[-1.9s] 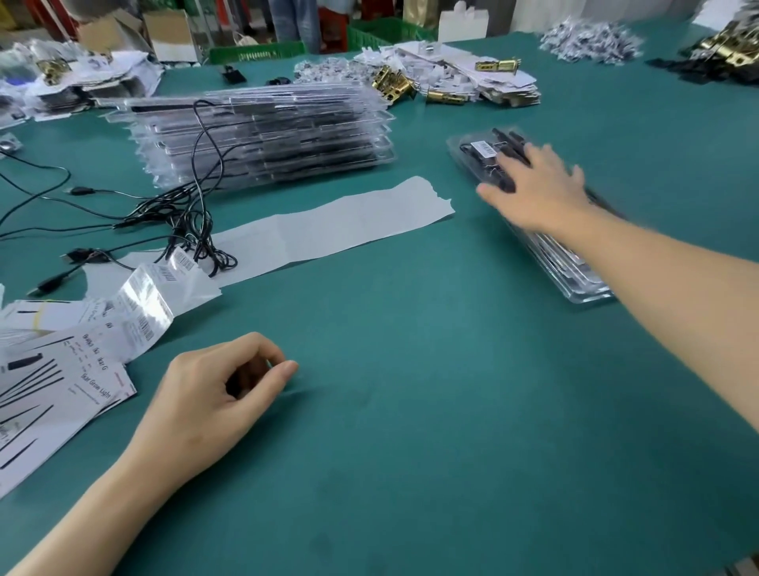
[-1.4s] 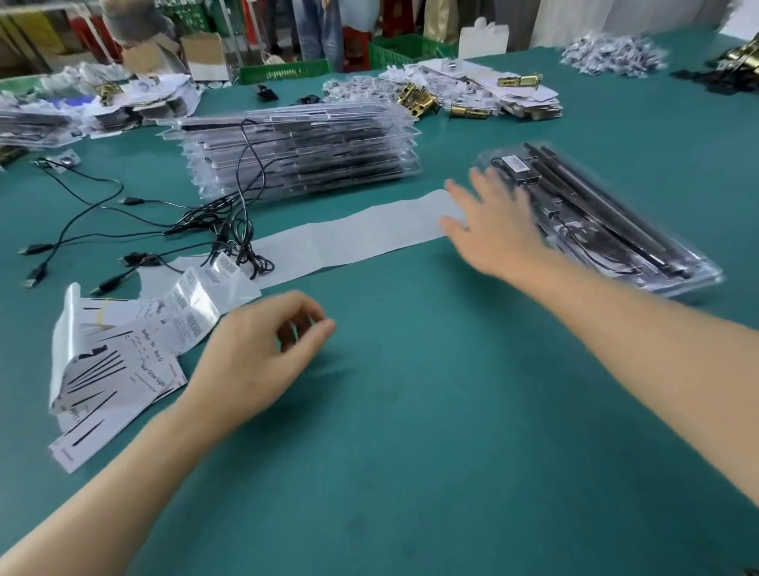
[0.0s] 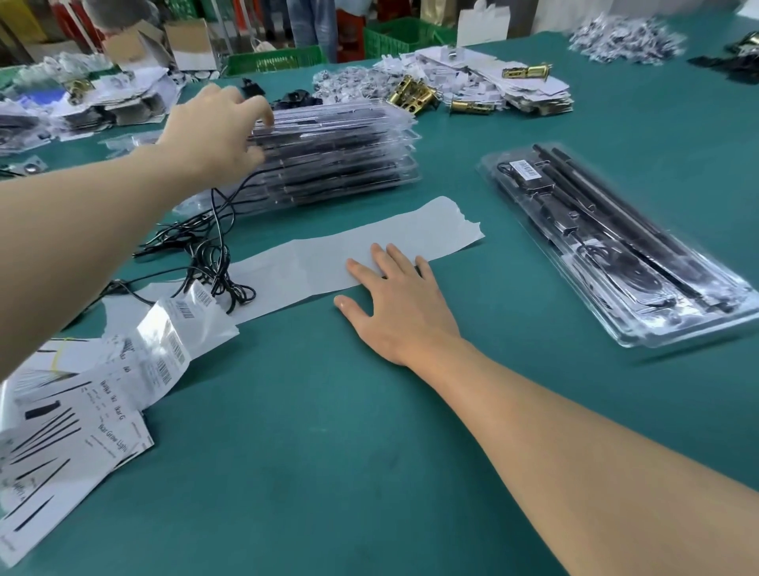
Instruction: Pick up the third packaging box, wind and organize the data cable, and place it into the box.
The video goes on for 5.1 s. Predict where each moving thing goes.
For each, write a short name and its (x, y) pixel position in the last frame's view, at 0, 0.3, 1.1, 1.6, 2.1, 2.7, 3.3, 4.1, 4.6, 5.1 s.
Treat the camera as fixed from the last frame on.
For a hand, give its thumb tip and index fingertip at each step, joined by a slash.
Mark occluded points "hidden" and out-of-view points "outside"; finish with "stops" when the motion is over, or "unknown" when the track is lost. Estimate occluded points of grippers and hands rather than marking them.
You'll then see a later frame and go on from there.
clear plastic packaging box with black rods: (273, 121) (259, 108) (366, 188) (457, 256) (515, 242) (631, 159) (555, 224) (458, 337) (435, 355) (380, 387)
black USB data cable: (225, 283) (225, 283) (228, 261) (229, 243) (261, 271) (294, 266) (337, 300) (222, 354) (187, 430) (149, 443)
left hand: (256, 148)/(264, 120) (240, 116)/(260, 88) unknown

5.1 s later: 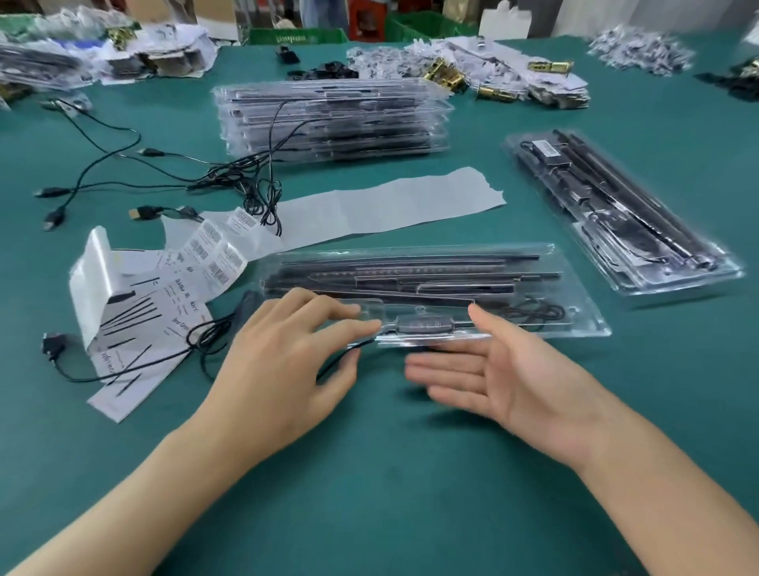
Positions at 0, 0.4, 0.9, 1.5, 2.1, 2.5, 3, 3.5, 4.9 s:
clear plastic packaging box with black rods: (427, 292) (420, 301) (421, 303) (419, 305) (410, 305) stops
black USB data cable: (213, 336) (214, 336) (217, 337) (209, 339) (204, 340) (199, 343) (201, 340) (277, 367) (238, 382)
left hand: (351, 350)/(371, 325) (353, 359)/(371, 340) (376, 360)/(386, 340) (366, 365)/(383, 347) (343, 358)/(319, 364) (334, 352)/(317, 357) (289, 359)/(333, 344) (324, 367)/(321, 363) (291, 333)/(288, 328)
right hand: (464, 309)/(423, 346) (431, 362)/(424, 333) (427, 356)/(416, 337) (388, 346)/(388, 338) (400, 349)/(393, 336) (402, 345)/(395, 333) (400, 353)/(395, 343) (395, 353)/(402, 359) (341, 307)/(338, 263)

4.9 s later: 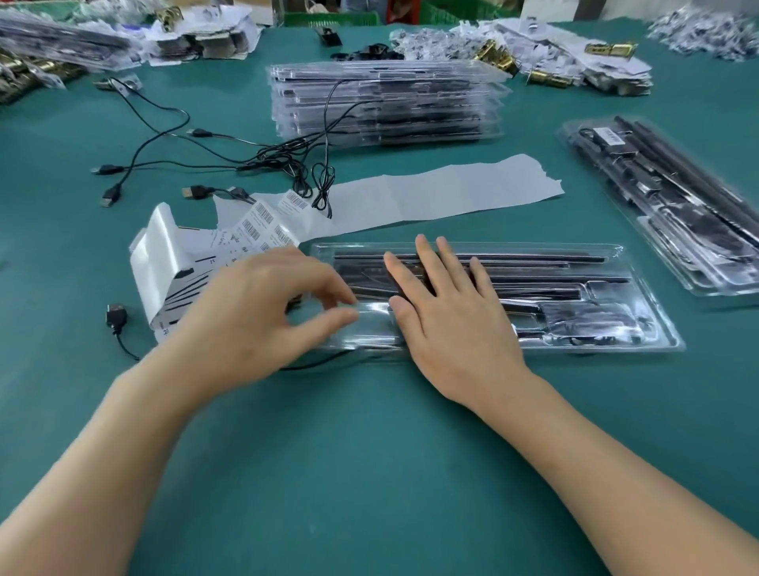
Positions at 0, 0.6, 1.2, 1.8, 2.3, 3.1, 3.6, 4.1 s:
black USB data cable: (302, 363) (281, 345) (316, 321) (349, 314) (360, 309) (371, 293) (362, 285) (386, 262)
left hand: (358, 317)/(351, 312) (299, 374)/(274, 376) (383, 248)/(353, 268) (359, 253)/(360, 256) (375, 240)/(359, 248) (367, 292)/(370, 254) (367, 292)/(372, 256) (313, 287)/(324, 283)
right hand: (399, 294)/(394, 249) (401, 292)/(394, 248) (400, 292)/(396, 261) (382, 246)/(376, 280) (363, 286)/(356, 304) (379, 273)/(379, 278) (373, 284)/(353, 287) (394, 260)/(385, 269)

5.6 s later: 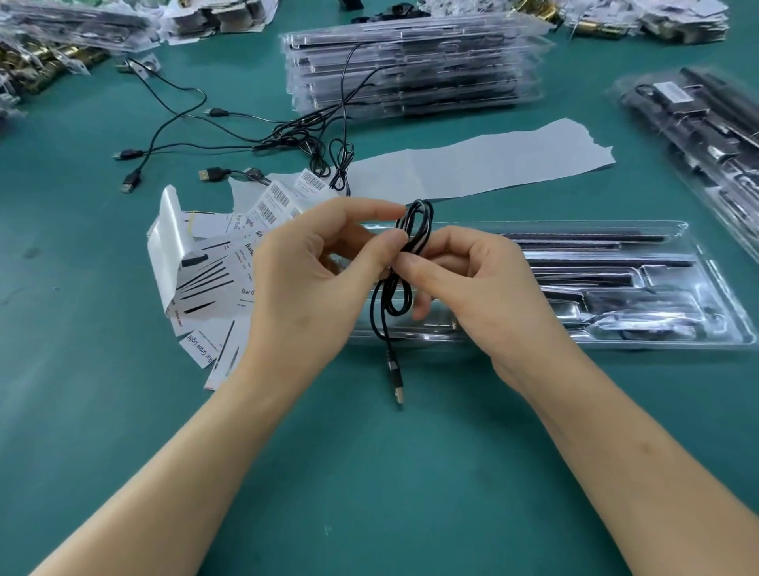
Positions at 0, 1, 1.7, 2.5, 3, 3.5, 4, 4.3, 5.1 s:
black USB data cable: (403, 255) (410, 253) (420, 247) (404, 257) (398, 258) (393, 263) (377, 270) (372, 270) (359, 340)
left hand: (395, 233)/(399, 213) (361, 317)/(355, 311) (369, 285)/(387, 287) (406, 262)/(376, 229) (382, 263)/(345, 254) (358, 293)/(361, 283) (368, 263)/(364, 247) (354, 254)/(367, 247) (381, 354)/(355, 335)
right hand: (395, 257)/(400, 266) (402, 258)/(412, 264) (412, 250)/(420, 257) (394, 265)/(404, 262) (401, 258)/(402, 264) (395, 271)/(402, 263) (392, 288)/(384, 266) (393, 288)/(385, 269) (359, 347)/(365, 345)

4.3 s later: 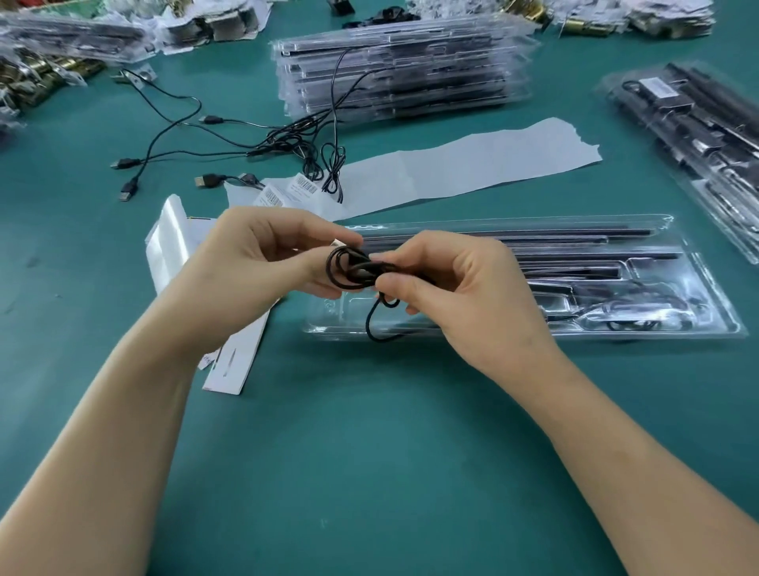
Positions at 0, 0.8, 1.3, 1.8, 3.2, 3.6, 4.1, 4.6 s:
clear plastic packaging box with black rods: (522, 278) (522, 278) (522, 278) (522, 278) (522, 278) (522, 278) (492, 288) (490, 287)
black USB data cable: (362, 270) (350, 338) (342, 362) (335, 368) (364, 385) (400, 380) (412, 384) (399, 358)
left hand: (344, 255)/(356, 247) (370, 349)/(346, 333) (338, 373)/(309, 369) (330, 375)/(306, 382) (369, 386)/(346, 380) (374, 340)/(387, 304) (365, 317)/(358, 311) (370, 323)/(362, 318)
right hand: (383, 286)/(374, 268) (350, 344)/(356, 342) (374, 388)/(356, 411) (339, 340)/(324, 360) (366, 353)/(362, 386) (404, 347)/(403, 378) (410, 354)/(435, 405) (401, 331)/(398, 356)

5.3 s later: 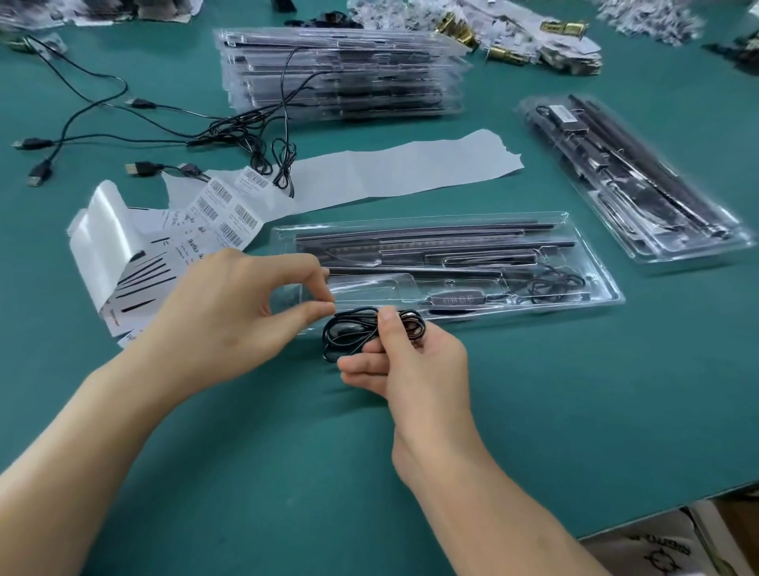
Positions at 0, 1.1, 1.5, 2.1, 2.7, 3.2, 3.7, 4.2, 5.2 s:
black USB data cable: (370, 331) (366, 347) (370, 334) (362, 330) (365, 326) (365, 323) (364, 327) (359, 324) (356, 308)
left hand: (330, 308)/(318, 309) (328, 306)/(317, 308) (328, 306)/(318, 310) (364, 356)/(335, 309) (362, 321)/(333, 315) (361, 330)/(337, 311) (336, 316)/(339, 320) (330, 304)/(324, 303) (349, 330)/(320, 318)
right hand: (384, 308)/(371, 335) (375, 322)/(369, 343) (386, 312)/(375, 333) (379, 310)/(401, 316) (401, 315)/(394, 323) (402, 320)/(410, 316) (398, 318)/(407, 315) (395, 313)/(405, 307) (402, 316)/(403, 277)

